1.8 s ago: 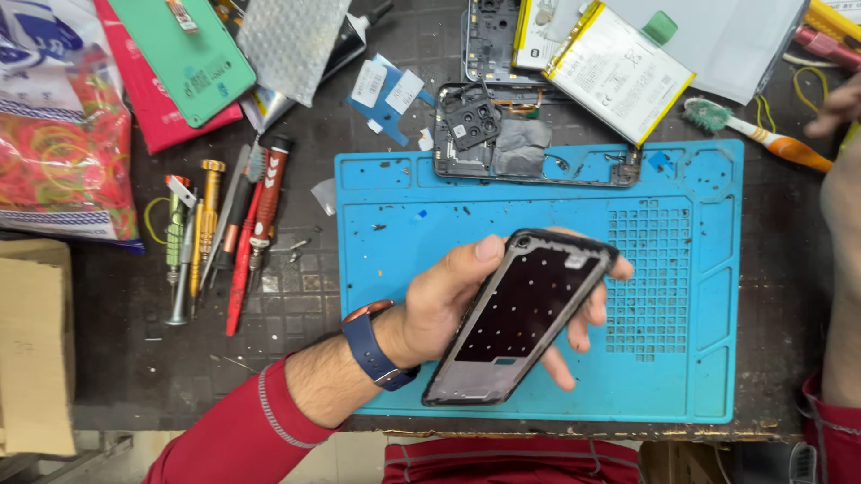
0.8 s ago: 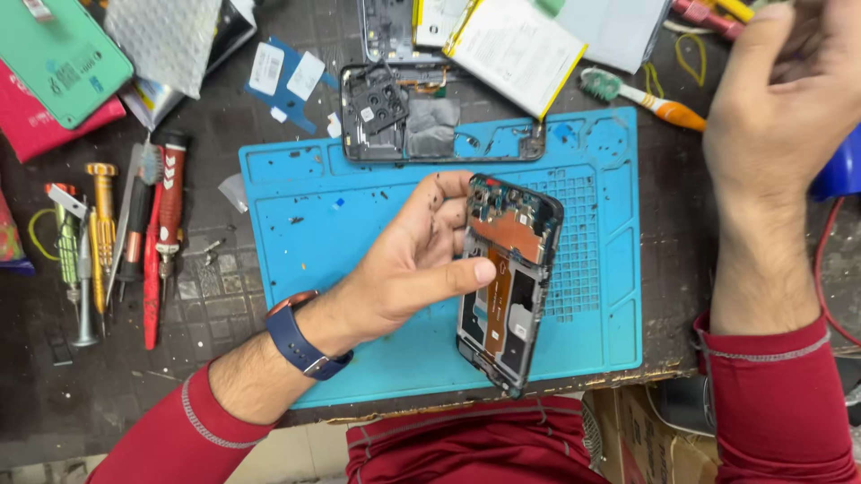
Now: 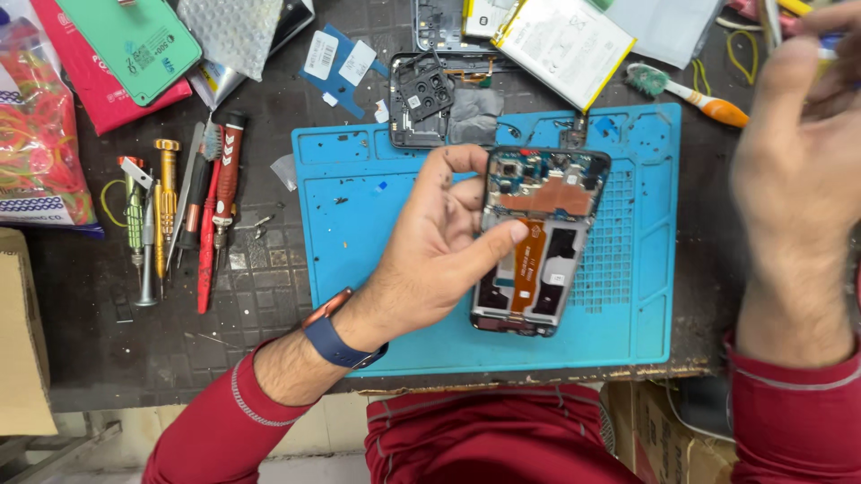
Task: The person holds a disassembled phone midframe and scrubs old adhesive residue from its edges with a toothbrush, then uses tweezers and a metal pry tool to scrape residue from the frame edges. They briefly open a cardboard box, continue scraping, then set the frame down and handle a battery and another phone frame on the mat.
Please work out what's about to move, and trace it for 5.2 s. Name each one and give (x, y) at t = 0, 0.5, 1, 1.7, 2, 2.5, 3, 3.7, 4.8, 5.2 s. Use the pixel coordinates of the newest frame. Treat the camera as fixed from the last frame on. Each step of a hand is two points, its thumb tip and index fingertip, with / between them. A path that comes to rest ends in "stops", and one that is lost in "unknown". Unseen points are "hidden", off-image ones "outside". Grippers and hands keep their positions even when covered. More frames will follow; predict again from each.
opened phone body with exposed circuit board: (538, 242) (493, 254) (499, 253) (499, 250) (500, 250) (478, 256) (463, 259) (463, 259) (466, 258) (471, 260)
white phone battery with yellow edges and green tab: (564, 44) (559, 37) (579, 37) outside (742, 302) (754, 311) (669, 390) (522, 339) (461, 263) (467, 266)
long metal tweezers: (770, 24) (752, 36) stops
left hand: (513, 230)/(498, 161) (494, 243)/(532, 197) (489, 246)/(524, 200) (484, 244)/(509, 197) (480, 249)/(503, 198) (475, 318)/(518, 192) (588, 419)/(586, 333) (491, 381)/(495, 278) (447, 314)/(457, 224) (454, 309)/(462, 204)
right hand: (787, 73)/(788, 52) (561, 101)/(633, 1) (580, 66)/(609, 24) (860, 384)/outside (683, 352)/(721, 278) (712, 329)/(788, 289) (738, 435)/(668, 332) (546, 388)/(528, 289) (612, 323)/(631, 274) (610, 318)/(630, 271)

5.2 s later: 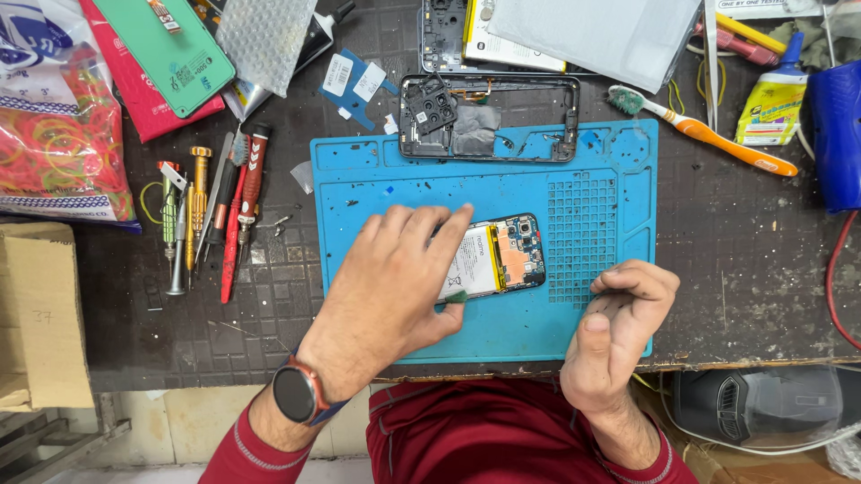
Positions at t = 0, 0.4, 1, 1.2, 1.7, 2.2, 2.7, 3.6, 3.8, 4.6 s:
opened phone body with exposed circuit board: (468, 259) (452, 254) (339, 121) (322, 111) (313, 110) (319, 107) (298, 115) stops
white phone battery with yellow edges and green tab: (464, 263) (447, 257) (333, 130) (312, 122) (305, 118) (314, 120) (287, 124) stops
black phone midframe: (490, 118) (490, 118) (490, 118) (491, 119) (491, 119) (511, 112) (500, 130) (503, 149) (496, 144) (483, 191)
small black camera cover plate: (430, 105) (430, 105) (430, 105) (430, 105) (432, 106) (448, 117) (436, 135) hidden hidden (425, 136)
left hand: (453, 307)/(461, 208) (435, 300)/(430, 209) (348, 164)/(303, 95) (324, 160)/(279, 90) (320, 161)/(273, 89) (340, 159)/(306, 79) (405, 153)/(404, 106) (410, 176)/(420, 163) (401, 173)/(413, 161) (392, 172)/(385, 147)
right hand: (598, 316)/(618, 274) (580, 301)/(608, 271) (584, 162)/(620, 123) (582, 113)/(610, 83) (587, 82)/(594, 68) (621, 68)/(632, 62) (619, 106)/(628, 104) (598, 179)/(617, 177) (589, 194)/(608, 189) (585, 207)/(609, 191)

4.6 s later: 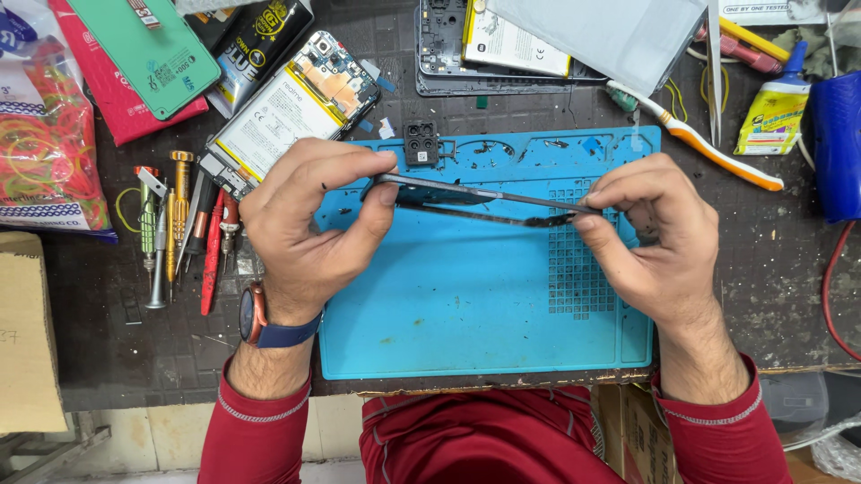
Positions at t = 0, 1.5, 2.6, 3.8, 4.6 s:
black phone midframe: (484, 202) (498, 144) (468, 185) (474, 158) (484, 232)
left hand: (387, 178)/(380, 154) (408, 166)/(412, 137) (393, 159)/(377, 130) (372, 191)/(397, 140) (394, 186)/(410, 152)
right hand: (583, 213)/(607, 198) (601, 189)/(620, 179) (559, 217)/(587, 220) (563, 221)/(572, 240) (510, 358)/(543, 353)

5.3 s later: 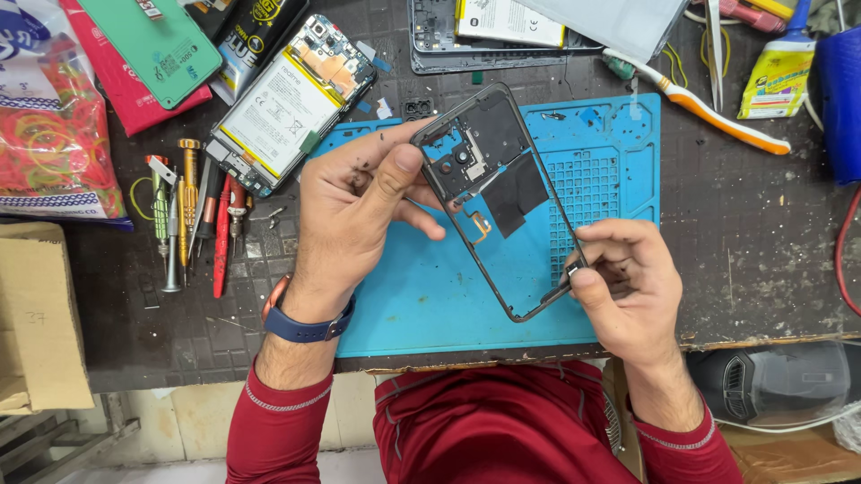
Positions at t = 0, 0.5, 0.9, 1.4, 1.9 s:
black phone midframe: (499, 202) (498, 199) (497, 199) (466, 228) (461, 261)
left hand: (413, 151)/(438, 121) (403, 147)/(434, 127) (407, 154)/(431, 130) (416, 154)/(431, 114) (497, 214)/(513, 193)
right hand: (575, 273)/(590, 231) (572, 273)/(589, 232) (569, 271)/(587, 231) (599, 277)/(594, 228) (638, 240)/(653, 235)

